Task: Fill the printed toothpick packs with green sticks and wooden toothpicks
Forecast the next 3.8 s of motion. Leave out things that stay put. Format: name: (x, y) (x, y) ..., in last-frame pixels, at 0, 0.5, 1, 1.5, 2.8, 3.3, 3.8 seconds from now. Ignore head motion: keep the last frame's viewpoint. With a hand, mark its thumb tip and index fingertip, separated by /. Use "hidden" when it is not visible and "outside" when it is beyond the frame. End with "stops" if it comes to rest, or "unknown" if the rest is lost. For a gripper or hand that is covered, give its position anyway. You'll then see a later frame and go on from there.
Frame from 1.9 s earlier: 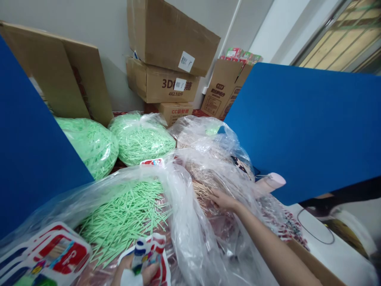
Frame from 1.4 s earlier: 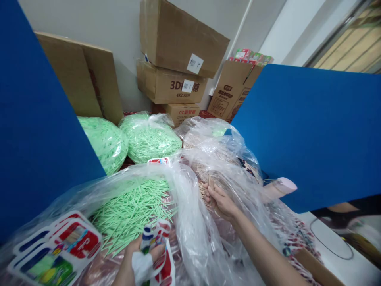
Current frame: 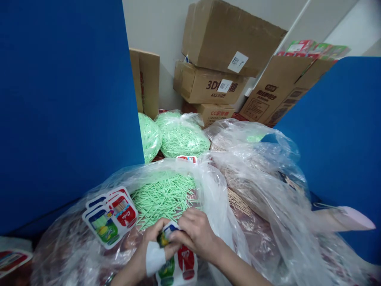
printed red and green toothpick pack: (170, 234) (181, 256) (183, 257) (186, 255) stops
large clear plastic bag: (214, 200) (214, 200) (224, 197) (224, 195) (220, 194) stops
left hand: (175, 241)/(172, 239) (176, 269)/(162, 264) (187, 276)/(181, 271) (187, 277)/(179, 271) (185, 276)/(180, 272) stops
right hand: (169, 236)/(181, 234) (192, 196)/(185, 192) (214, 200)/(210, 199) (213, 201)/(204, 195) (203, 210)/(194, 202) (197, 202)/(195, 203) (199, 206)/(196, 203)

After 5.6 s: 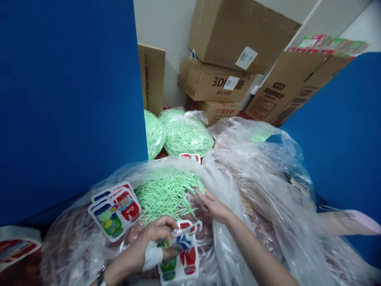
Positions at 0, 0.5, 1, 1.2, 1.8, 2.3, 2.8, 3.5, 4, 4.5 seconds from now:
printed red and green toothpick pack: (182, 241) (183, 237) (178, 224) (176, 217) (178, 211) (179, 204) (179, 201) (123, 215) (119, 215) (118, 217)
printed red and green toothpick pack: (179, 261) (179, 261) (179, 261) (179, 261) (179, 261) (179, 261) (179, 261) (179, 261) (175, 245) (179, 237)
bunch of green sticks: hidden (192, 195) (196, 193) (206, 189) (202, 192) hidden hidden hidden hidden hidden
left hand: (177, 252)/(172, 255) (179, 251)/(166, 256) (174, 236)/(164, 245) (174, 229)/(165, 238) (177, 221)/(173, 224) (174, 220)/(171, 216) (161, 214)/(160, 218) (121, 221)/(116, 216) (126, 221)/(116, 208) (173, 236)/(163, 212)

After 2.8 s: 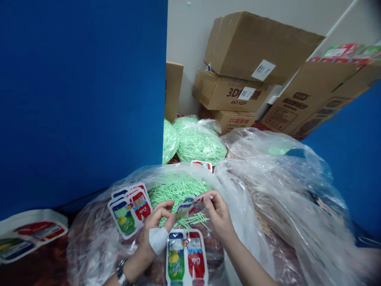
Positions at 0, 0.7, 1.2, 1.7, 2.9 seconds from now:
printed red and green toothpick pack: (192, 207) (137, 213) stops
printed red and green toothpick pack: (186, 257) (186, 257) (187, 248) (194, 239) (216, 233)
left hand: (174, 216)/(172, 220) (136, 218)/(132, 213) (140, 219)/(133, 205) (183, 242)/(174, 216) (203, 238)/(200, 243)
right hand: (205, 199)/(202, 201) (198, 248)/(198, 231) (200, 229)/(199, 232) (203, 222)/(201, 227) (204, 218)/(206, 229)

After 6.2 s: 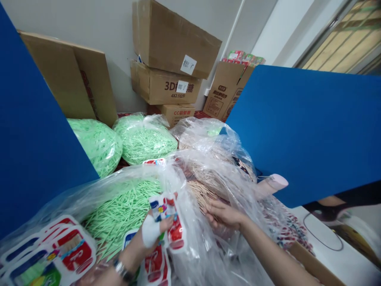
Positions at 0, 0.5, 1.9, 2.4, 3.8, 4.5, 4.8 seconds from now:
printed red and green toothpick pack: (167, 220) (162, 230) (152, 236) (146, 236) (139, 256) (151, 266) (154, 270)
bunch of wooden toothpicks: (205, 205) (195, 217) (174, 197) (165, 208) hidden hidden hidden
left hand: (176, 218)/(176, 202) (170, 226)/(171, 218) (153, 239)/(145, 253) (145, 238)/(142, 251) (139, 254)/(133, 266) (150, 285)/(141, 284) outside
right hand: (205, 204)/(204, 213) (191, 213)/(189, 219) (166, 203)/(162, 205) (158, 211)/(150, 215) (146, 246)/(144, 240) (160, 218)/(155, 207) (157, 223)/(157, 211)

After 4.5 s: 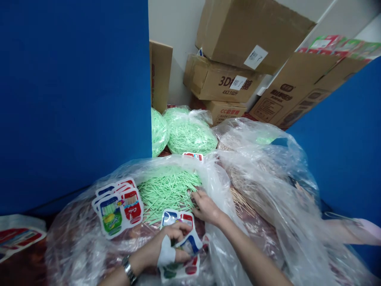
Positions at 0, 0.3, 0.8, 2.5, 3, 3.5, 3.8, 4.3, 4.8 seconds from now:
printed red and green toothpick pack: (189, 245) (191, 250) (192, 252) (192, 251) (193, 232) (186, 220) (182, 217) (182, 209) (186, 228)
bunch of green sticks: (192, 195) (191, 195) (191, 194) (198, 193) (191, 208) (200, 188) (197, 183) (206, 178) (194, 181)
left hand: (188, 261)/(181, 256) (188, 267)/(184, 261) (189, 267)/(188, 262) (188, 273)/(190, 268) (188, 246)/(179, 248) (182, 229)/(178, 237) (180, 226)/(171, 234) (179, 220)/(169, 227) (182, 238)/(168, 241)
right hand: (194, 208)/(190, 196) (190, 210)/(190, 199) (189, 201)/(188, 200) (201, 203)/(198, 198) (190, 217)/(190, 219) (196, 182)/(193, 185) (193, 179)/(195, 184) (203, 171)/(199, 174) (191, 185)/(191, 186)

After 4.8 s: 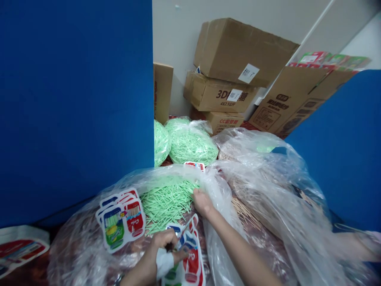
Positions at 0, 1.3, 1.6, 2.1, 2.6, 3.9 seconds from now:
printed red and green toothpick pack: (188, 240) (182, 219) (183, 216) (180, 222) (182, 215) (124, 232)
bunch of green sticks: (196, 191) (207, 197) (202, 203) hidden hidden hidden
left hand: (184, 251)/(170, 254) (181, 229)/(177, 236) (181, 226)/(178, 234) (181, 226)/(175, 232) (169, 215)/(166, 222) (117, 229)/(104, 220)
right hand: (193, 195)/(193, 196) (200, 198)/(193, 206) (195, 205)/(186, 202) (188, 221)/(179, 203) (192, 201)/(193, 201) (188, 247)/(186, 220)

